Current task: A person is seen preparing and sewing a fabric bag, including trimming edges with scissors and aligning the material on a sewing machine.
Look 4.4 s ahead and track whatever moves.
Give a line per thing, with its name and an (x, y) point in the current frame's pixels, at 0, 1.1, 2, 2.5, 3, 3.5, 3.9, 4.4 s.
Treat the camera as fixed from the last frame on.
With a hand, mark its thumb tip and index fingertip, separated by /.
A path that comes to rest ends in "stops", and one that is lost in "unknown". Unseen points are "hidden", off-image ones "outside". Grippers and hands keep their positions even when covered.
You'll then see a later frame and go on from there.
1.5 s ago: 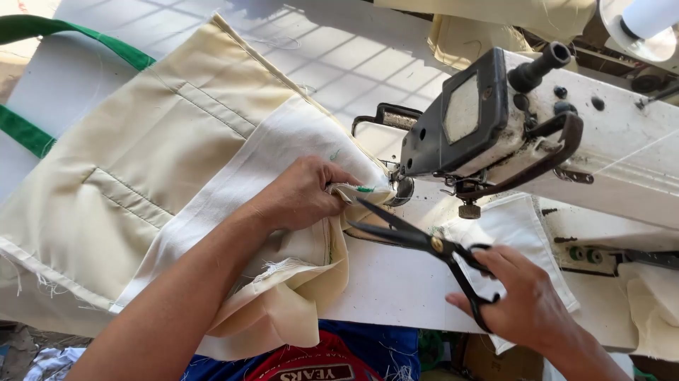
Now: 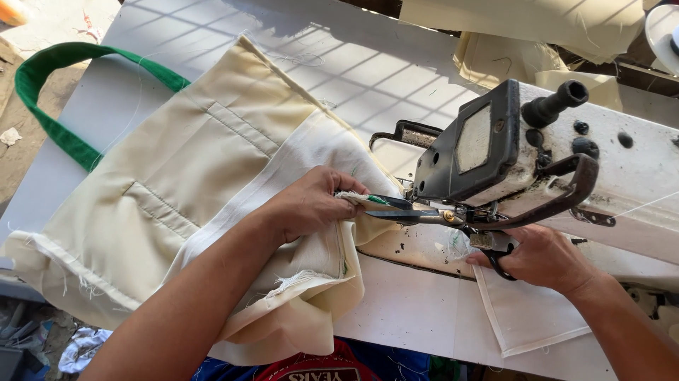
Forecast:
cream fabric tote bag with green handles: (212, 190) (214, 188) (209, 205) (211, 200) (221, 134) (209, 154) (222, 154) (215, 153)
black tailor's scissors: (450, 217) (433, 216) (441, 217) (502, 305) (551, 264) stops
left hand: (359, 211)/(373, 207) (371, 205)/(380, 198) (375, 212)/(382, 202) (372, 305)/(364, 246) (325, 308)/(303, 251) (339, 239)/(331, 250) (330, 245)/(338, 244) (330, 221)/(346, 215)
right hand: (474, 264)/(483, 230) (457, 250)/(464, 239) (462, 260)/(472, 247) (511, 332)/(535, 300) (565, 341)/(593, 299) (370, 246)/(361, 241) (376, 235)/(362, 230) (301, 296)/(300, 275)

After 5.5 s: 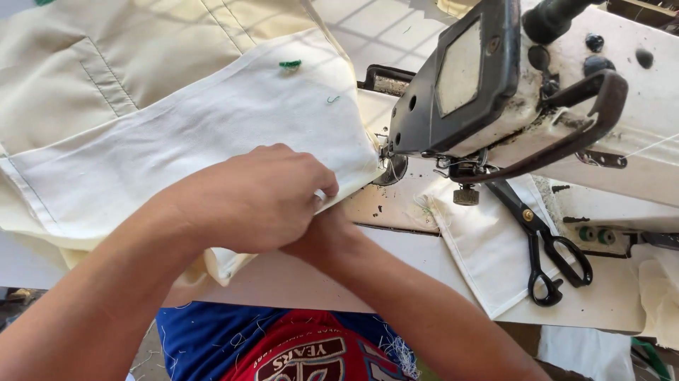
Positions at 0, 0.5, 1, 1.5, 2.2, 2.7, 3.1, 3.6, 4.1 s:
cream fabric tote bag with green handles: (170, 106) (164, 128) (147, 139) (151, 136) (150, 108) (153, 106) (154, 109) (150, 113) (142, 113)
black tailor's scissors: (528, 216) (528, 216) (528, 216) (528, 216) (528, 216) (528, 216) (528, 216) (530, 218) (553, 242)
left hand: (296, 199)/(298, 226) (265, 227)/(311, 233) (290, 245)/(296, 227) (313, 266)/(315, 260) (269, 258)/(267, 229) (226, 274)/(239, 204) (259, 268)/(267, 230) (271, 234)/(268, 248) (260, 229)/(261, 244)
right hand: (289, 202)/(295, 181) (316, 251)/(314, 238) (328, 212)/(320, 206) (294, 217)/(294, 213) (288, 236)/(291, 223) (269, 253)/(269, 248) (263, 267)/(250, 252) (545, 286)/(546, 241) (566, 298)/(585, 240)

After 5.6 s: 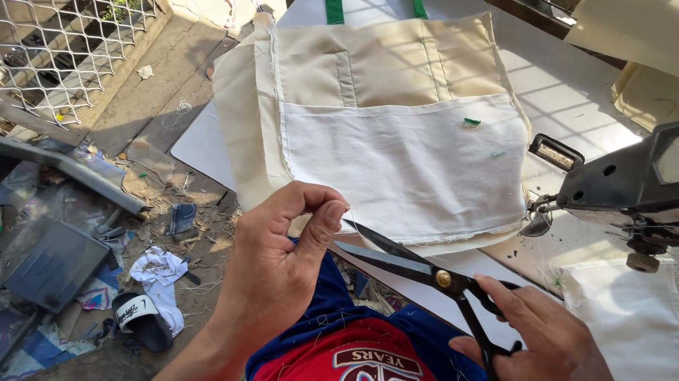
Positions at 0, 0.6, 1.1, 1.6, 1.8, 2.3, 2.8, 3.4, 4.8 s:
cream fabric tote bag with green handles: (382, 116) (398, 117) (377, 115) (371, 120) (370, 121) (371, 124) (367, 123) (364, 124) (361, 160)
black tailor's scissors: (445, 279) (632, 374) (670, 304) stops
left hand: (339, 206)/(342, 214) (404, 285)/(404, 285) (437, 245)/(447, 243) (444, 223)/(442, 225) (431, 238)/(448, 229) (443, 238)/(442, 240) (443, 245)/(435, 246) (439, 238)/(426, 247) (432, 322)/(439, 313)
right hand: (452, 342)/(481, 276) outside outside (468, 236)/(462, 231) (468, 231)/(462, 225) (461, 237)/(462, 235) (463, 238)/(466, 238) (464, 238)/(471, 244) (470, 268)/(470, 260)

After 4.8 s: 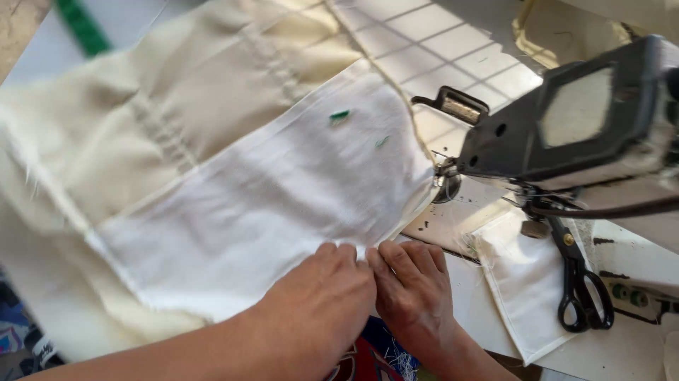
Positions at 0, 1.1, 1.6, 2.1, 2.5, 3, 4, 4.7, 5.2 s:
cream fabric tote bag with green handles: (217, 153) (306, 207) (303, 210) (307, 210) (303, 209) (296, 194) (287, 205) (297, 202) (295, 203)
left hand: (341, 320)/(348, 307) (457, 188)/(439, 194) (446, 187)/(432, 200) (446, 217)/(455, 200) (449, 214)/(457, 203) (441, 207)/(442, 199) (441, 191)/(427, 206) (454, 199)/(437, 209) (447, 216)/(450, 204)
right hand: (368, 260)/(368, 249) (417, 284)/(415, 278) (422, 283)/(421, 279) (424, 282)/(424, 278) (422, 287)/(416, 278) (426, 281)/(415, 273) (421, 278)/(419, 273) (428, 278)/(422, 273) (425, 279)/(416, 267)

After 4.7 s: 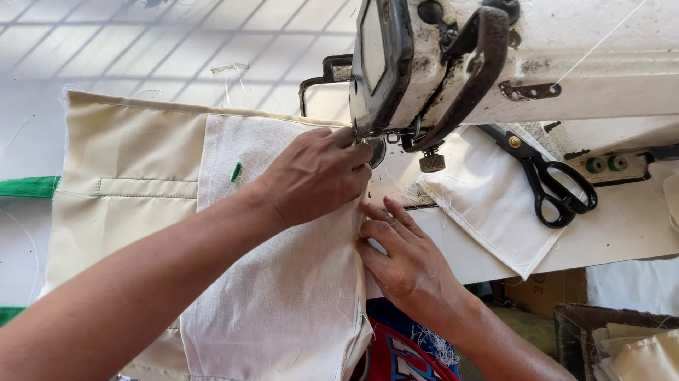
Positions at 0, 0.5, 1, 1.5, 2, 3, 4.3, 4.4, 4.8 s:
cream fabric tote bag with green handles: (202, 238) (199, 240) (206, 233) (209, 237) (207, 232) (207, 222) (197, 228) (199, 224) (199, 222)
left hand: (357, 162)/(345, 178) (353, 182)/(355, 168) (354, 176)/(346, 165) (341, 169)/(348, 180) (363, 179)/(348, 178) (340, 185)/(347, 167) (342, 193)/(348, 181) (341, 191)/(348, 181) (343, 178)/(345, 171)
right hand: (365, 246)/(359, 244) (362, 249)/(352, 241) (365, 230)/(358, 226) (367, 233)/(363, 233) (367, 232)/(361, 220) (364, 217)/(358, 211) (362, 222)/(355, 211) (360, 222)/(352, 213) (362, 202)/(355, 195)

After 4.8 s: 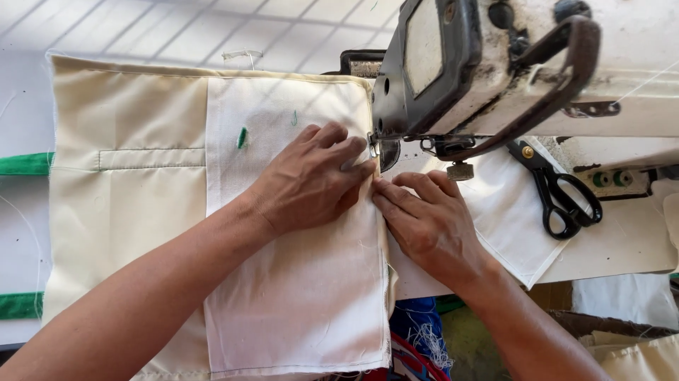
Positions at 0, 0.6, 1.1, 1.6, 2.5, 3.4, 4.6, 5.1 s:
cream fabric tote bag with green handles: (212, 217) (211, 219) (215, 213) (218, 206) (190, 182) (180, 202) (184, 138) (178, 142)
left hand: (363, 179)/(364, 171) (356, 190)/(360, 186) (351, 193)/(361, 190) (354, 187)/(360, 180) (357, 261)/(336, 253) (297, 313)/(283, 314) (281, 281)/(267, 240) (267, 287)/(273, 270)
right hand: (380, 204)/(374, 197) (383, 211)/(381, 202) (384, 209)/(375, 198) (381, 195)/(375, 186) (387, 178)/(377, 173) (281, 324)/(282, 304) (300, 284)/(281, 261) (315, 241)/(296, 237)

